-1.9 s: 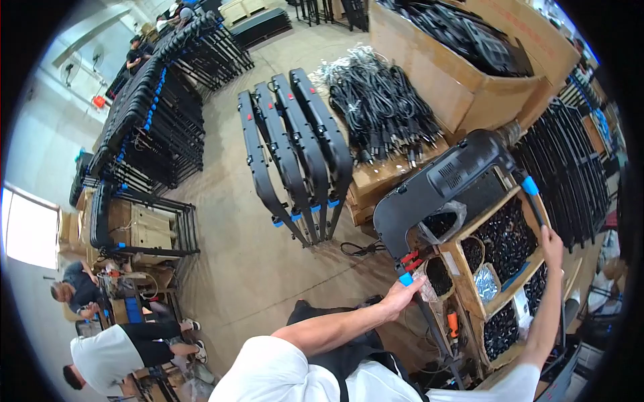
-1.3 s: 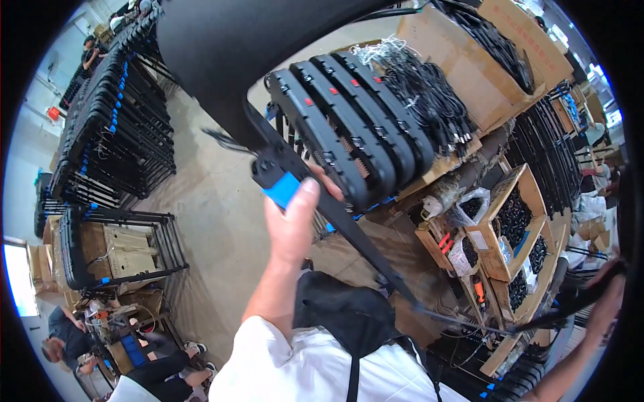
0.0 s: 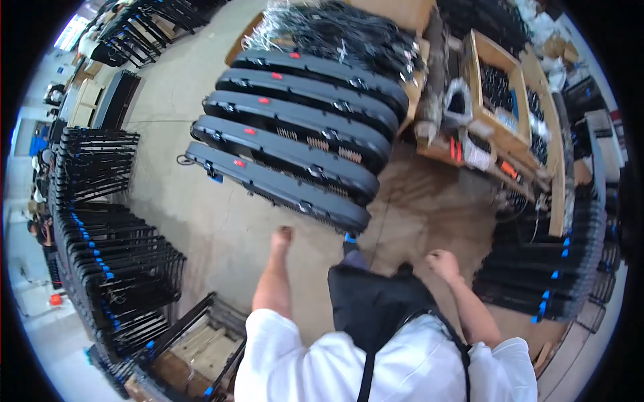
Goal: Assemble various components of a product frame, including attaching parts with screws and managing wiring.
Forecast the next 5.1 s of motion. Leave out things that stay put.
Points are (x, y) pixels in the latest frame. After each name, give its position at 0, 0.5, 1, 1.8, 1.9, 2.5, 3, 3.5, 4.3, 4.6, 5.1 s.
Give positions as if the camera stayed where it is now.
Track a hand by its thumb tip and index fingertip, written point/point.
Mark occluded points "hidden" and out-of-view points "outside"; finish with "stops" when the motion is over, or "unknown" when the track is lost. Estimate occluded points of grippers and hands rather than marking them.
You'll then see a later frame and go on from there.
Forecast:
black tubular frame with blue clips: hidden (543, 324) (548, 338) (553, 293) (561, 281) (531, 136) (492, 138) (495, 141) (516, 147) stops
pneumatic drill with air hose: hidden (542, 207) (542, 207) (542, 207) (542, 207) (542, 207) (542, 207) (536, 211) (594, 230) stops
left hand: (292, 227)/(291, 229) (378, 238)/(376, 245) (529, 286)/(526, 281) (553, 314)/(547, 310) (557, 277)/(551, 273) (434, 100)/(432, 108) (415, 100)/(402, 94) (474, 86)/(466, 77) (600, 227)/(597, 231) stops
right hand: (431, 257)/(431, 255) (529, 327)/(523, 328) (552, 337)/(543, 340) (499, 330)/(496, 318) (513, 338)/(510, 326) (586, 232)/(584, 232) (551, 213)/(549, 209) (532, 206)/(534, 207) (592, 234)/(588, 238) (590, 232)/(587, 237) (586, 235)/(584, 238)

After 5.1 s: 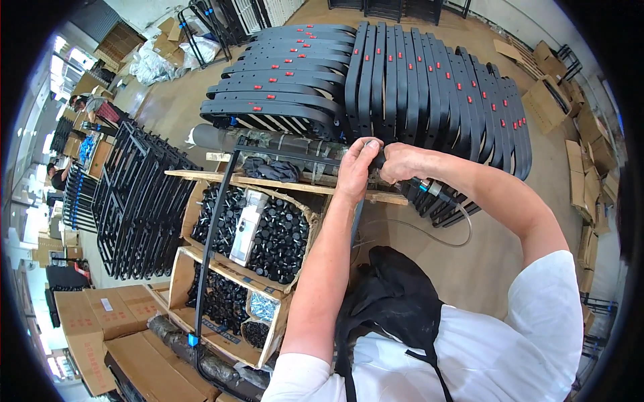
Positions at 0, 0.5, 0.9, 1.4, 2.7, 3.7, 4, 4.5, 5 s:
pneumatic drill with air hose: (380, 160) (369, 145) (213, 129) (214, 129) (217, 134) (177, 258) (178, 257) (181, 255) (174, 259)
left hand: (375, 143)/(382, 143) (356, 124)/(361, 123) (202, 117)/(210, 116) (202, 120)/(209, 117) (203, 125)/(211, 122) (161, 254)/(166, 248) (161, 254)/(166, 248) (164, 254)/(171, 247) (156, 259)/(162, 252)
right hand: (392, 178)/(397, 180) (368, 163)/(375, 161) (224, 137)/(235, 134) (223, 134)/(234, 132) (228, 141)/(232, 139) (184, 266)/(194, 260) (185, 267)/(196, 260) (191, 266)/(199, 259) (185, 270)/(190, 262)

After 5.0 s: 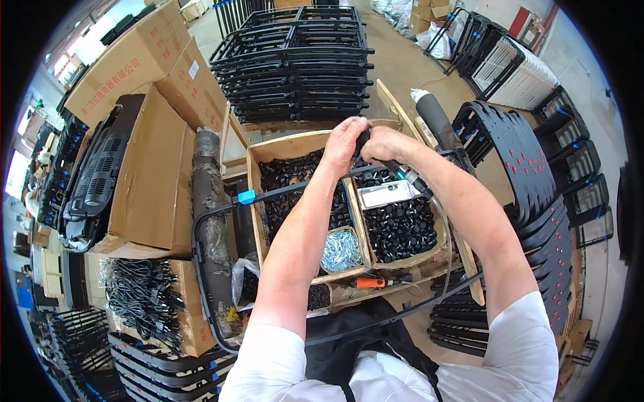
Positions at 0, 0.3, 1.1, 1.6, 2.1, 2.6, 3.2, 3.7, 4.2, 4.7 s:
pneumatic drill with air hose: (363, 140) (424, 236) (420, 323) (419, 324) (427, 322) (332, 294) (261, 242) (260, 239) stops
left hand: (362, 120)/(370, 124) (427, 224)/(431, 221) (426, 317)/(430, 312) (424, 322)/(429, 315) (434, 316)/(439, 312) (313, 274)/(323, 277) (258, 227)/(257, 237) (257, 224)/(258, 235) (257, 222)/(253, 230) (257, 221)/(250, 230)
right hand: (367, 160)/(372, 161) (424, 257)/(437, 255) (420, 335)/(429, 333) (416, 336)/(421, 333) (424, 336)/(428, 325) (344, 317)/(342, 282) (275, 262)/(270, 235) (275, 259)/(271, 232) (269, 257)/(267, 222) (270, 257)/(267, 236)

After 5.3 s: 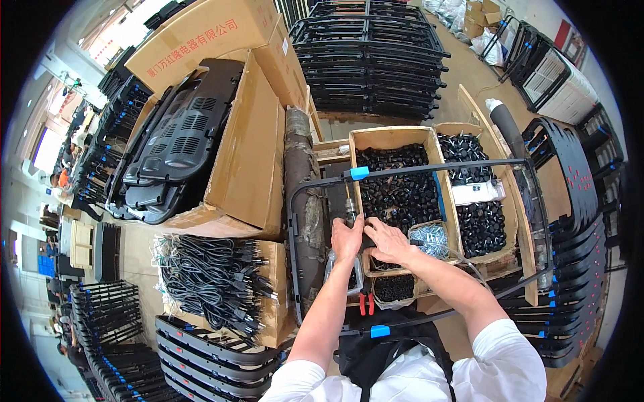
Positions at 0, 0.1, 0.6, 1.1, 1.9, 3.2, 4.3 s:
pneumatic drill with air hose: (356, 229) (360, 233) (369, 228) (370, 222) (369, 222) (369, 364) (367, 349)
left hand: (361, 217)/(344, 224) (364, 219)/(348, 225) (372, 215)/(355, 220) (374, 211)/(354, 215) (374, 209)/(354, 214) (371, 357)/(367, 357) (368, 337)/(361, 340)
right hand: (369, 252)/(368, 231) (374, 255)/(372, 233) (383, 247)/(383, 223) (381, 243)/(382, 215) (381, 243)/(379, 225) (385, 383)/(380, 363) (377, 369)/(381, 342)

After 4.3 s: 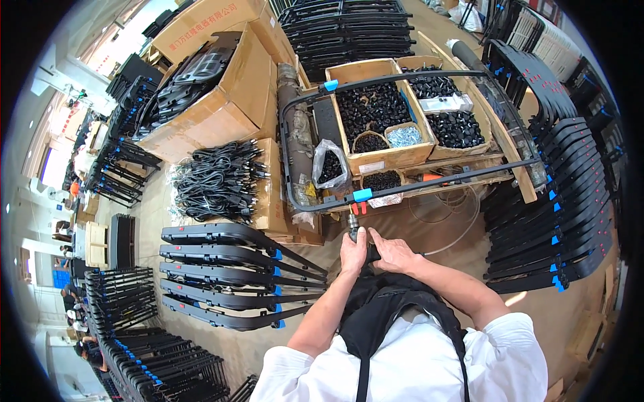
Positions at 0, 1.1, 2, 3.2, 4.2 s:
pneumatic drill with air hose: (361, 243) (362, 254) (368, 240) (376, 260) (480, 176)
left hand: (360, 229)/(356, 239) (364, 235)/(361, 244) (370, 225)/(359, 229) (379, 244)/(373, 251) (451, 123)/(449, 122)
right hand: (375, 265)/(373, 231) (381, 271)/(375, 250) (384, 264)/(385, 224) (392, 270)/(386, 253) (489, 200)/(485, 195)

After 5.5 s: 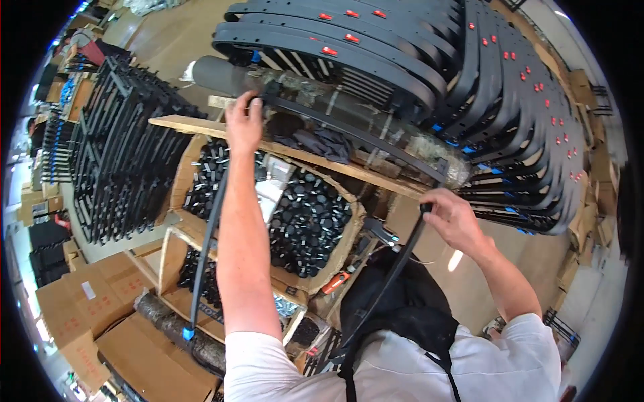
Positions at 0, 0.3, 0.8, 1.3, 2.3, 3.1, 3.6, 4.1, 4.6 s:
black threaded foot knob: (253, 102) (253, 101) (249, 102) (258, 98) (261, 98) (259, 101) (264, 95) (269, 89) (267, 95)
black threaded foot knob: (426, 208) (452, 188) (442, 188) (447, 189) (444, 190) (445, 189) (440, 191) (435, 194) (435, 194)
left hand: (255, 102)/(254, 90) (252, 104)/(255, 92) (251, 101)/(251, 88) (255, 98)/(256, 90) (265, 99)/(260, 88) (245, 107)/(218, 97) (255, 102)/(255, 80) (271, 245)/(272, 238) (254, 221)/(247, 212)
right hand: (424, 218)/(419, 204) (455, 199)/(451, 183) (444, 196)/(446, 181) (442, 195)/(459, 184) (443, 196)/(459, 188) (442, 193)/(460, 190) (441, 192)/(459, 187) (268, 86)/(270, 84) (269, 89)/(266, 85)

